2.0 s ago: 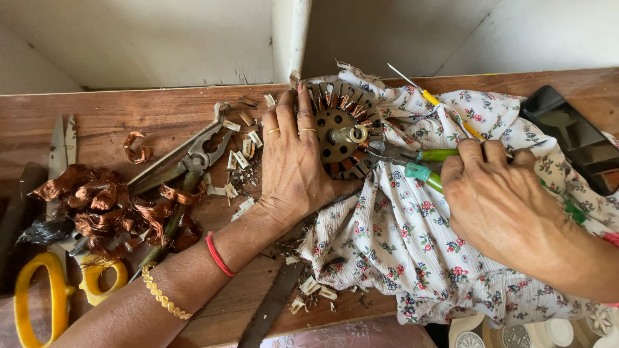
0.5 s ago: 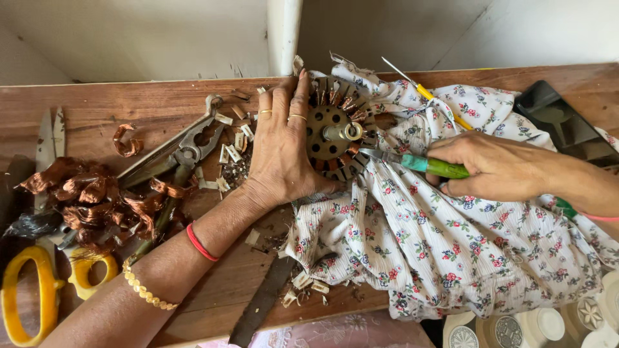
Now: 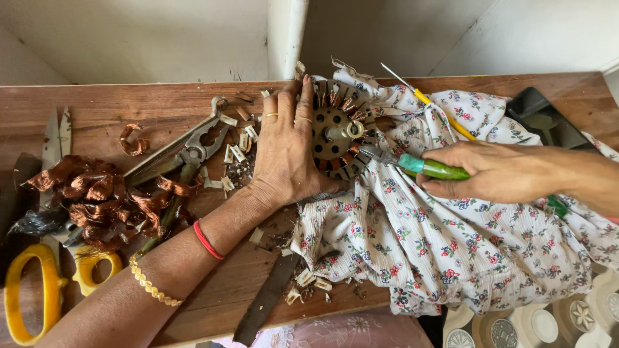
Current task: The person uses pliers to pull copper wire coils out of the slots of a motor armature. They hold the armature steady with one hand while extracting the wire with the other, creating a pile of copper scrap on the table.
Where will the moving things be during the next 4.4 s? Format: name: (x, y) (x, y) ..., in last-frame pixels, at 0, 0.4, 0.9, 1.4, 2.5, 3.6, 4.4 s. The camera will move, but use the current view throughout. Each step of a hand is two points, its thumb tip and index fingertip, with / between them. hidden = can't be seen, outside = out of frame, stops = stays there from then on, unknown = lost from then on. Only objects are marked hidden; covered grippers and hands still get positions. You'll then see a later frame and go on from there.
green-handled cutting pliers: (410, 163) (411, 160) (412, 163) (418, 151) (406, 162) (410, 167) (422, 178)
left hand: (343, 185)/(301, 72) (343, 184)/(306, 76) (340, 181)/(306, 74) (328, 189)/(300, 72) (340, 184)/(302, 77) stops
right hand: (426, 189)/(422, 160) (426, 187)/(441, 186) (414, 189)/(445, 189) (428, 185)/(419, 166) (436, 197)/(433, 188) (423, 215)/(437, 184) (464, 210)/(465, 202)

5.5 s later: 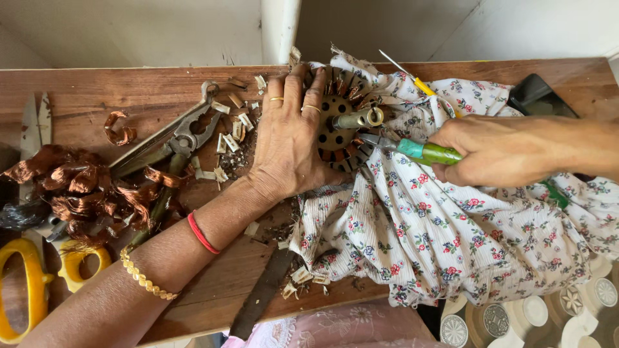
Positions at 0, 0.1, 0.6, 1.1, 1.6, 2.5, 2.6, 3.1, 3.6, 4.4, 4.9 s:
green-handled cutting pliers: (409, 148) (411, 151) (413, 160) (414, 162) (414, 162) (414, 154) (414, 155) (412, 154) (414, 158) (416, 160) (410, 152)
right hand: (451, 180)/(470, 176) (449, 185)/(465, 177) (425, 203)/(440, 182) (439, 196)/(428, 158) (457, 198)/(441, 193) (415, 193)/(433, 168) (416, 197)/(442, 171) (417, 195)/(447, 173) (445, 189)/(417, 166) (459, 195)/(457, 182) (446, 181)/(465, 181)

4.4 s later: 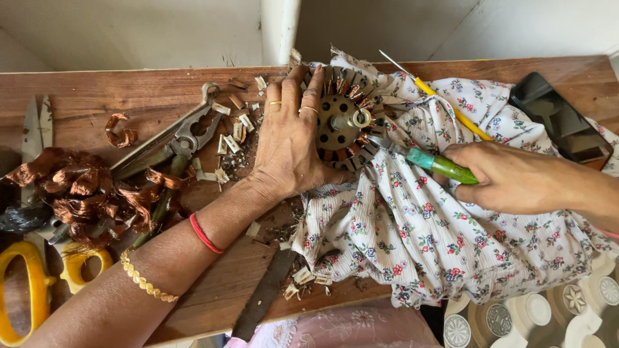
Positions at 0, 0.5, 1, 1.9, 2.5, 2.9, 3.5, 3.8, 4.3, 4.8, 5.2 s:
green-handled cutting pliers: (419, 158) (414, 150) (415, 150) (418, 158) (420, 159) (420, 155) (418, 153) (417, 153) (420, 152) (414, 152) (410, 143)
left hand: (344, 177)/(313, 65) (345, 170)/(313, 65) (345, 172)/(315, 63) (346, 173)/(331, 60) (347, 173)/(326, 59) (349, 169)/(328, 59) (347, 171)/(327, 58) (346, 170)/(329, 59) (344, 173)/(326, 60) (347, 175)/(319, 60) (344, 167)/(314, 65)
right hand: (462, 194)/(460, 180) (449, 179)/(469, 179) (434, 176)/(454, 164) (454, 186)/(440, 152) (457, 192)/(460, 179) (442, 183)/(455, 163) (417, 196)/(431, 170) (423, 195)/(431, 171) (466, 182)/(467, 159) (452, 184)/(459, 180) (455, 169)/(462, 164)

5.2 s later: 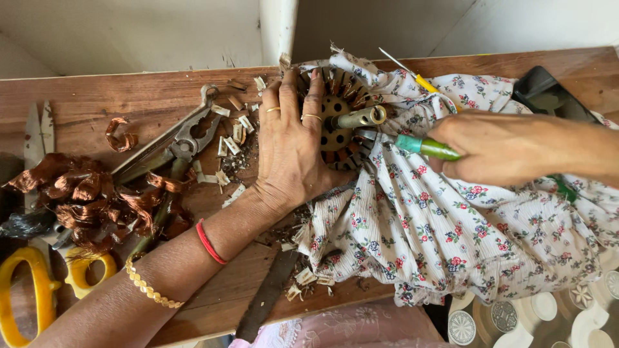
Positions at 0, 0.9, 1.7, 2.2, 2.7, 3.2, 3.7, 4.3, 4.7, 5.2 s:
green-handled cutting pliers: (409, 144) (411, 148) (412, 148) (415, 151) (446, 99) (421, 88) (419, 89) (417, 91) (432, 132) (436, 138)
left hand: (343, 170)/(310, 68) (346, 175)/(315, 68) (344, 175)/(316, 68) (355, 179)/(306, 60) (352, 181)/(314, 52) (320, 183)/(325, 21) (344, 172)/(326, 10) (353, 176)/(314, 41) (353, 174)/(318, 39) (349, 176)/(333, 50)
right hand: (454, 169)/(462, 165) (418, 178)/(435, 169) (427, 181)/(430, 160) (418, 182)/(434, 177) (452, 125)/(439, 135) (428, 102)/(402, 112) (424, 106)/(404, 117) (414, 134)/(412, 116) (454, 164)/(455, 157) (484, 173)/(472, 170)

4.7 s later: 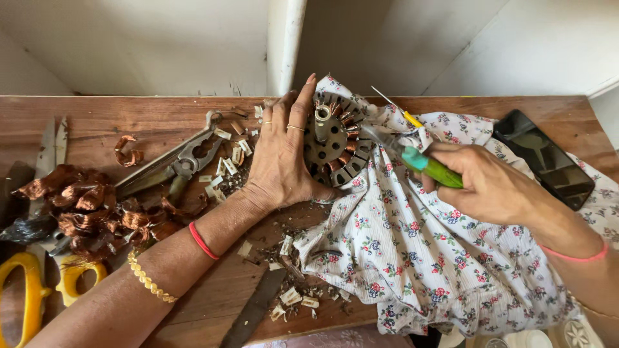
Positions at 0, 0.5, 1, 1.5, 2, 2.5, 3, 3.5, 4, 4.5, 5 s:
green-handled cutting pliers: (413, 159) (417, 164) (413, 160) (409, 162) (410, 169) (410, 175) (412, 177) (407, 181) (410, 180) stops
left hand: (339, 194)/(308, 74) (336, 196)/(322, 84) (334, 195)/(327, 83) (346, 186)/(327, 81) (343, 188)/(325, 83) (335, 184)/(330, 80) (330, 189)/(337, 82) (323, 189)/(331, 81) (329, 190)/(332, 82) (328, 182)/(336, 83) (331, 185)/(337, 80)
right hand: (433, 188)/(434, 182) (461, 198)/(450, 195) (460, 194)/(455, 191) (439, 192)/(469, 182) (418, 209)/(433, 173) (423, 219)/(429, 185) (424, 217)/(431, 195) (442, 219)/(434, 209) (449, 215)/(436, 205) (437, 212)/(437, 194) (412, 220)/(428, 191)

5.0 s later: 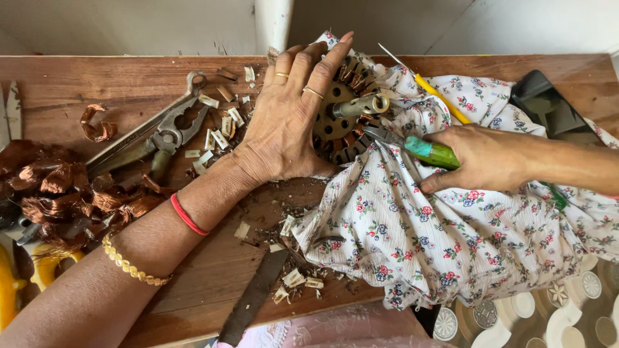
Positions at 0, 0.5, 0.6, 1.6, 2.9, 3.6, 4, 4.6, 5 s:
left hand: (333, 158)/(342, 32) (334, 158)/(342, 31) (334, 159)/(342, 32) (328, 162)/(344, 36) (331, 158)/(335, 31) (329, 167)/(332, 40) stops
right hand: (418, 193)/(434, 162) (424, 201)/(448, 169) (435, 199)/(444, 163) (428, 185)/(431, 159) (443, 188)/(445, 164) (452, 191)/(449, 176) (443, 189)/(446, 171) (415, 188)/(423, 157) (420, 194)/(449, 173)

